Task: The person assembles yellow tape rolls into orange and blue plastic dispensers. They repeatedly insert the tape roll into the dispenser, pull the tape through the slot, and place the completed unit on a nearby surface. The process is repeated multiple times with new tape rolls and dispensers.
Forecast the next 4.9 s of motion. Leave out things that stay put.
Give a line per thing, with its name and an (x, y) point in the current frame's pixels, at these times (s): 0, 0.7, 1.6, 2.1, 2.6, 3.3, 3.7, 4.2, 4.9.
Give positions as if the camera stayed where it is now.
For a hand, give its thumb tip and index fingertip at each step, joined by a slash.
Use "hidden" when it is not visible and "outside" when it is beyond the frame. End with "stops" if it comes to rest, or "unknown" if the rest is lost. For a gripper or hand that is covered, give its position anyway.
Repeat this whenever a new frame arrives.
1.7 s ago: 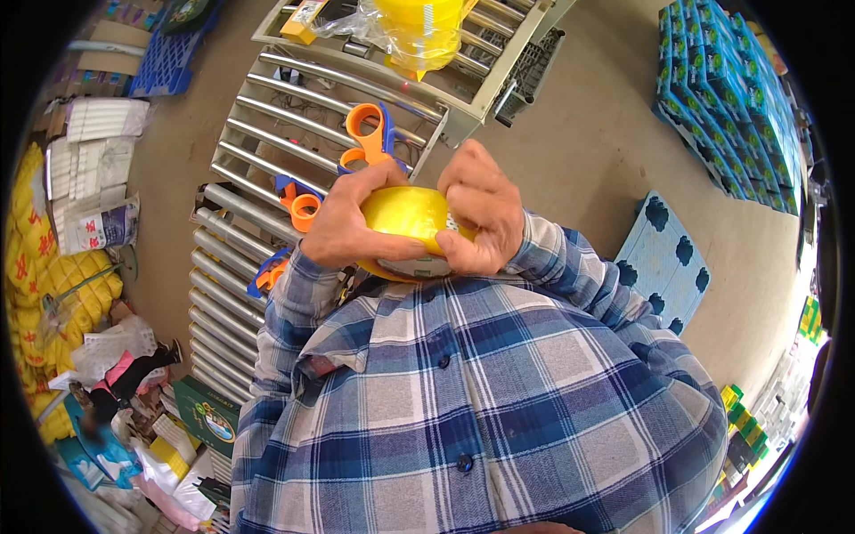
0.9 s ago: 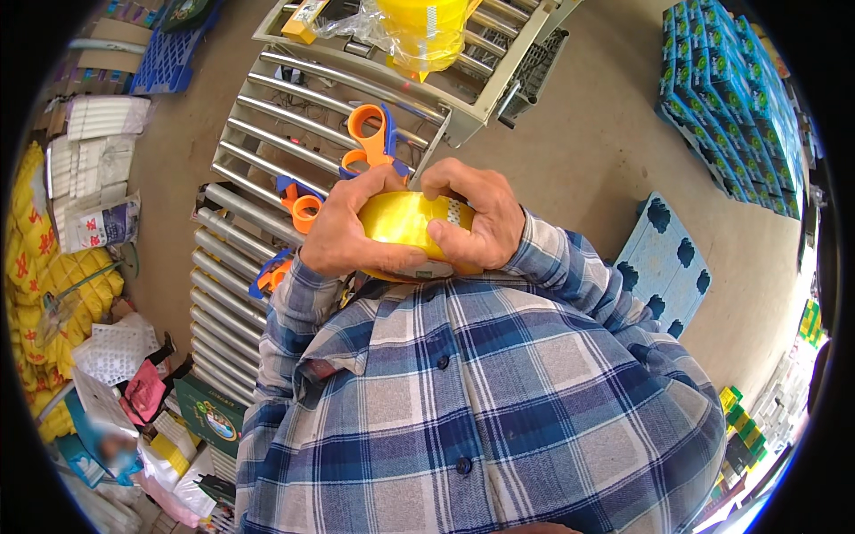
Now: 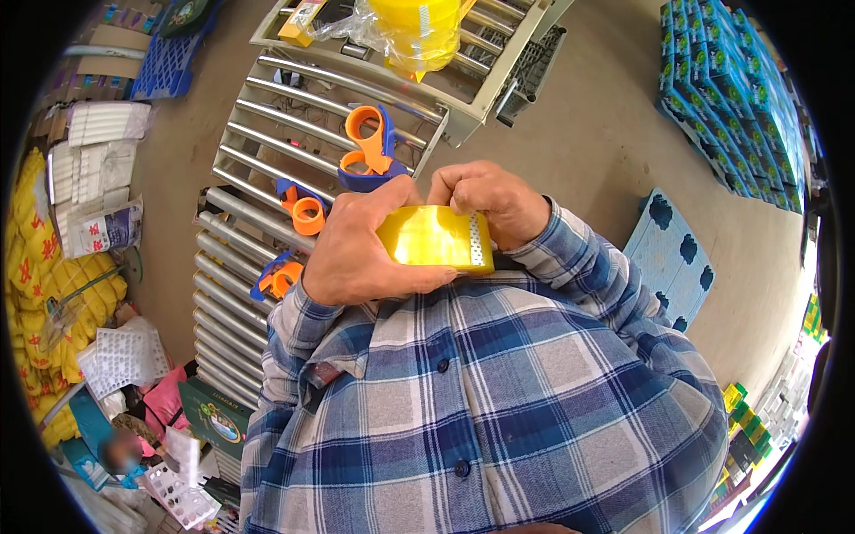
yellow tape roll: (432, 240) (429, 240) (393, 235) (414, 239) (396, 240) (403, 223) (390, 224) (377, 222) (404, 238)
left hand: (446, 273)/(413, 223) (447, 278)/(412, 227) (400, 262)/(380, 212) (424, 266)/(403, 212) (404, 265)/(382, 211) (398, 246)/(389, 192) (379, 238)/(385, 181) (370, 222)/(394, 166) (393, 235)/(423, 190)
right hand: (454, 201)/(435, 213) (459, 211)/(432, 216) (422, 204)/(411, 197) (441, 204)/(427, 191) (427, 192)/(412, 187) (432, 181)/(427, 179) (427, 159)/(405, 151) (401, 176)/(393, 168) (443, 206)/(434, 191)

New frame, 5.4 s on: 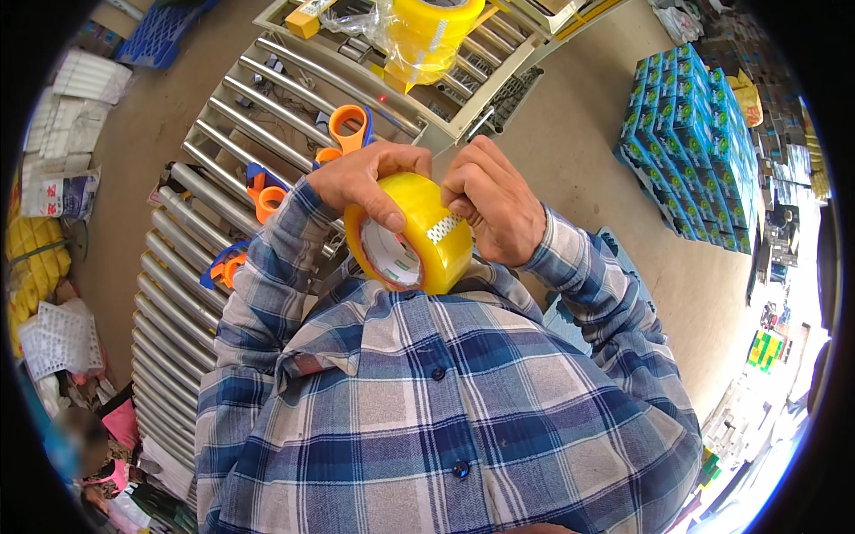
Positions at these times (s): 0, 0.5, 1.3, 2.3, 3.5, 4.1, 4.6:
yellow tape roll: (407, 232) (410, 242) (412, 232) (393, 221) (307, 283) (272, 265) (275, 256)
orange and blue tape dispenser: (226, 267) (226, 267) (226, 267) (226, 267) (226, 267) (242, 273) (260, 253)
left hand: (400, 225)/(424, 195) (404, 230)/(420, 202) (407, 212)/(434, 184) (348, 202)/(372, 179) (301, 292)/(291, 264) (243, 277)/(230, 280) (248, 268)/(244, 264)
right hand: (453, 207)/(454, 198) (458, 205)/(459, 196) (448, 198)/(445, 195) (494, 221)/(485, 214) (340, 220)/(333, 222) (316, 255)/(295, 258) (320, 243)/(299, 245)

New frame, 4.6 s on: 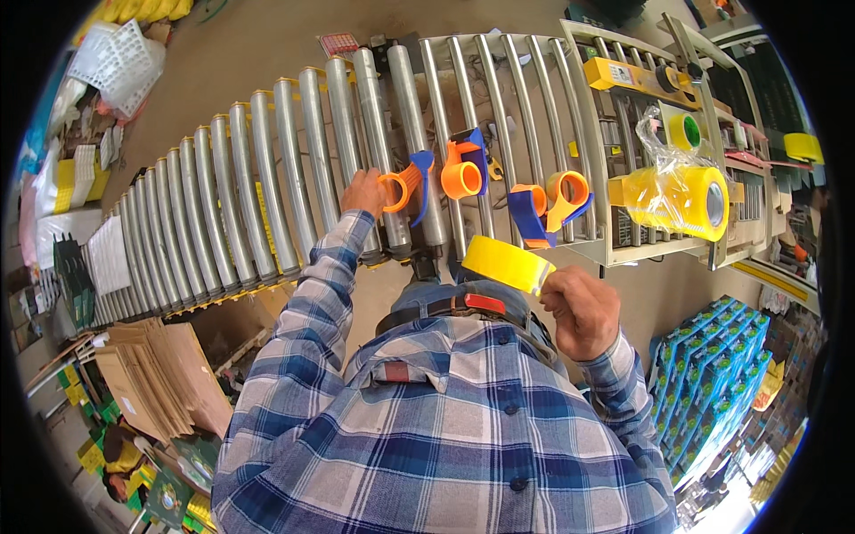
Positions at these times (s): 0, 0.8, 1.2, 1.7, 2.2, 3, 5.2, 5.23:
yellow tape roll: (508, 264) (446, 261) (381, 253) (355, 238) (365, 191) (385, 195) (362, 215) (359, 215)
orange and blue tape dispenser: (406, 187) (419, 185) (406, 184) (346, 184) (346, 184) (381, 176) (386, 185) (383, 183)
left hand: (379, 185)/(375, 176) (405, 197)/(379, 189) (380, 180)/(369, 180) (390, 290)/(345, 227) (349, 184)/(341, 163) (368, 186)/(360, 178) (355, 214)/(349, 203) (351, 214)/(348, 204)
right hand: (557, 299)/(551, 291) (506, 294)/(486, 287) (449, 280)/(432, 275) (366, 263)/(353, 257) (388, 120)/(388, 124) (404, 134)/(402, 140) (388, 159)/(384, 156) (387, 158)/(382, 153)

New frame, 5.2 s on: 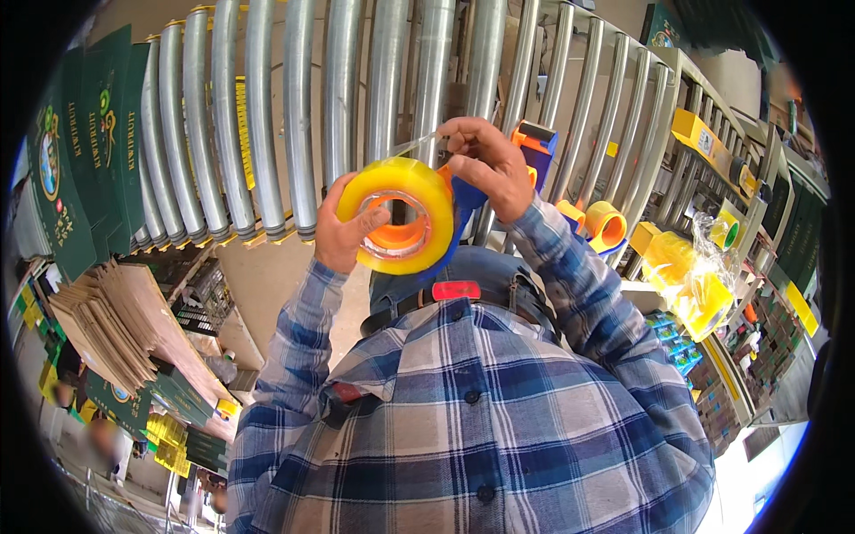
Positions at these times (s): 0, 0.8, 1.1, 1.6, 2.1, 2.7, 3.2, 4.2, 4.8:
yellow tape roll: (395, 216) (411, 292) (401, 343) (417, 378) (444, 397) (433, 400) (446, 395) (370, 469) (240, 363)
orange and blue tape dispenser: (450, 203) (468, 258) (470, 309) (488, 346) (491, 345) (502, 369) (518, 375) (415, 448) (229, 348)
left hand: (383, 210)/(372, 180) (396, 261)/(382, 210) (384, 291)/(389, 234) (392, 331)/(396, 251) (458, 338)/(406, 250) (428, 384)/(376, 298) (424, 383)/(395, 314) (350, 421)/(305, 351) (230, 360)/(227, 345)
right hand: (457, 159)/(446, 141) (442, 279)/(445, 216) (447, 323)/(447, 219) (488, 303)/(476, 195) (514, 263)/(495, 195) (542, 198)/(547, 196) (526, 190)/(532, 190) (397, 268)/(392, 266) (398, 223)/(399, 223)

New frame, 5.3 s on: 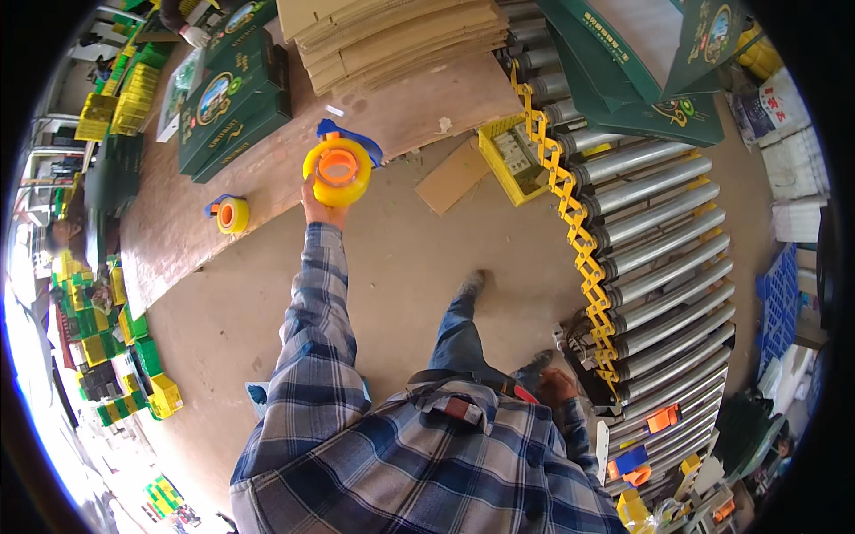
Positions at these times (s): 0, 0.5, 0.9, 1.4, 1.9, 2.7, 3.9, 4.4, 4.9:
yellow tape roll: (337, 171) (316, 162) (324, 182) hidden hidden hidden hidden hidden hidden
orange and blue tape dispenser: (345, 151) (323, 146) (333, 163) hidden hidden hidden hidden hidden hidden
yellow tape roll: outside outside outside outside (656, 522) (657, 526) outside (562, 532) outside
yellow tape roll: outside outside outside outside outside (663, 533) outside (638, 531) (665, 522)
left hand: (310, 175)/(325, 161) (295, 163)/(302, 167) (406, 199)/(401, 193) (637, 368)/(637, 365) (662, 421)/(662, 418) (645, 513)/(673, 505) outside (632, 525)/(631, 513) (651, 509)/(658, 515)
right hand: (547, 376)/(545, 374) (537, 384)/(537, 384) (588, 438)/(582, 438) (639, 498)/(638, 498) (654, 524)/(664, 522) (661, 514)/(670, 513) outside outside/(559, 526) (605, 529)/(601, 522)

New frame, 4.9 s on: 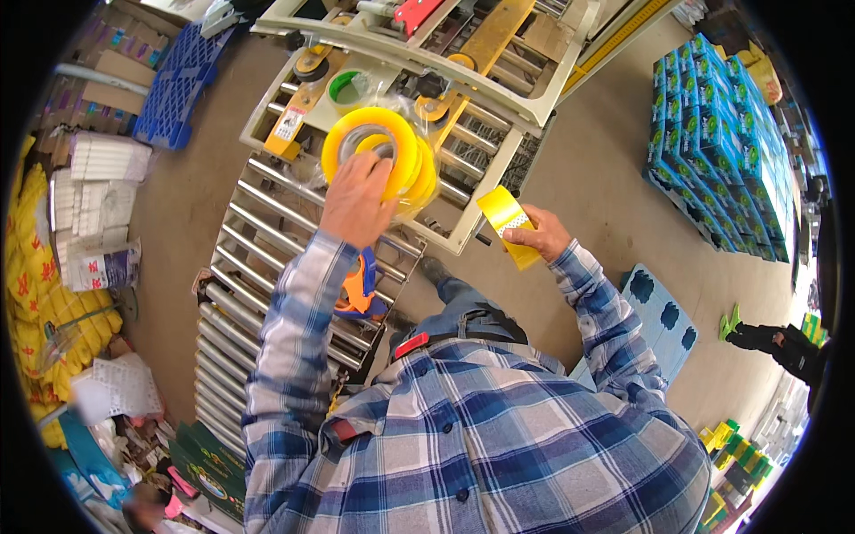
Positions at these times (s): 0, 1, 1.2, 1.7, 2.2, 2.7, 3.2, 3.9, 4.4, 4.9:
yellow tape roll: (512, 227) (304, 397) (302, 414) (294, 407) (311, 401) (323, 400) (315, 396) (314, 387) (313, 385) (300, 395)
left hand: (394, 201)/(388, 164) (318, 426)/(286, 367) (309, 436)/(274, 385) (289, 432)/(282, 385) (293, 418)/(271, 370) (335, 414)/(318, 372) (330, 416)/(315, 367) (324, 399)/(316, 355) (323, 398)/(313, 354) (315, 418)/(299, 369)
right hand: (503, 232)/(503, 223) (293, 397)/(303, 394) (302, 437)/(292, 381) (307, 402)/(295, 349) (324, 427)/(309, 374) (343, 432)/(314, 391) (319, 423)/(322, 405) (319, 408)/(332, 394) (319, 405)/(327, 387) (301, 426)/(299, 386)

